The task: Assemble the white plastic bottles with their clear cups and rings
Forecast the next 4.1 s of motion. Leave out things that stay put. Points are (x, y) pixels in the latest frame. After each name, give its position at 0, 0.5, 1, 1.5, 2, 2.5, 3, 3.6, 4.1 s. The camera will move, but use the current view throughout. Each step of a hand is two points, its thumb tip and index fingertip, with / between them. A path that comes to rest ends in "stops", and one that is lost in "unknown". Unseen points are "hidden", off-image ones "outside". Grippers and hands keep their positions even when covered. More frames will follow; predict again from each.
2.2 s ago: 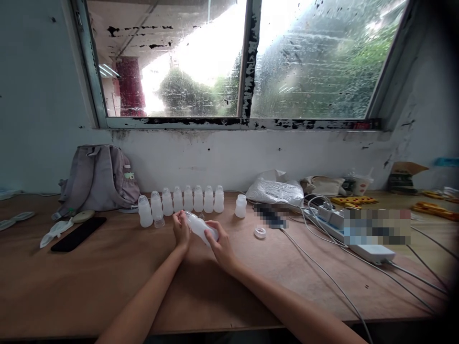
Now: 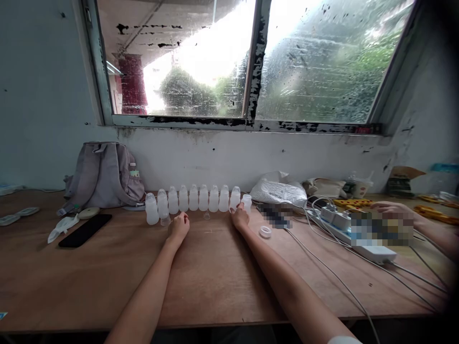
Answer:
clear silicone nipple: (207, 215) (207, 217) (212, 228) (212, 227) (209, 228) (209, 227) (211, 226) (216, 227) (220, 226)
white plastic screw ring: (265, 231) (265, 231) (265, 231) (258, 230) (215, 223) (213, 227) (214, 225) (218, 224) (222, 223)
left hand: (186, 218)/(188, 219) (189, 220)/(192, 219) (200, 225)/(203, 225) (207, 230)/(210, 232) (203, 227)/(206, 229) (205, 224)/(206, 225) (209, 219)/(210, 220) (213, 229)/(217, 221) (219, 224)/(218, 222)
right hand: (232, 208)/(237, 206) (206, 214)/(208, 214) (221, 228)/(222, 224) (258, 233)/(256, 233) (215, 227)/(215, 217) (213, 232)/(211, 222) (214, 229)/(212, 222) (220, 224)/(221, 223) (224, 224)/(223, 221)

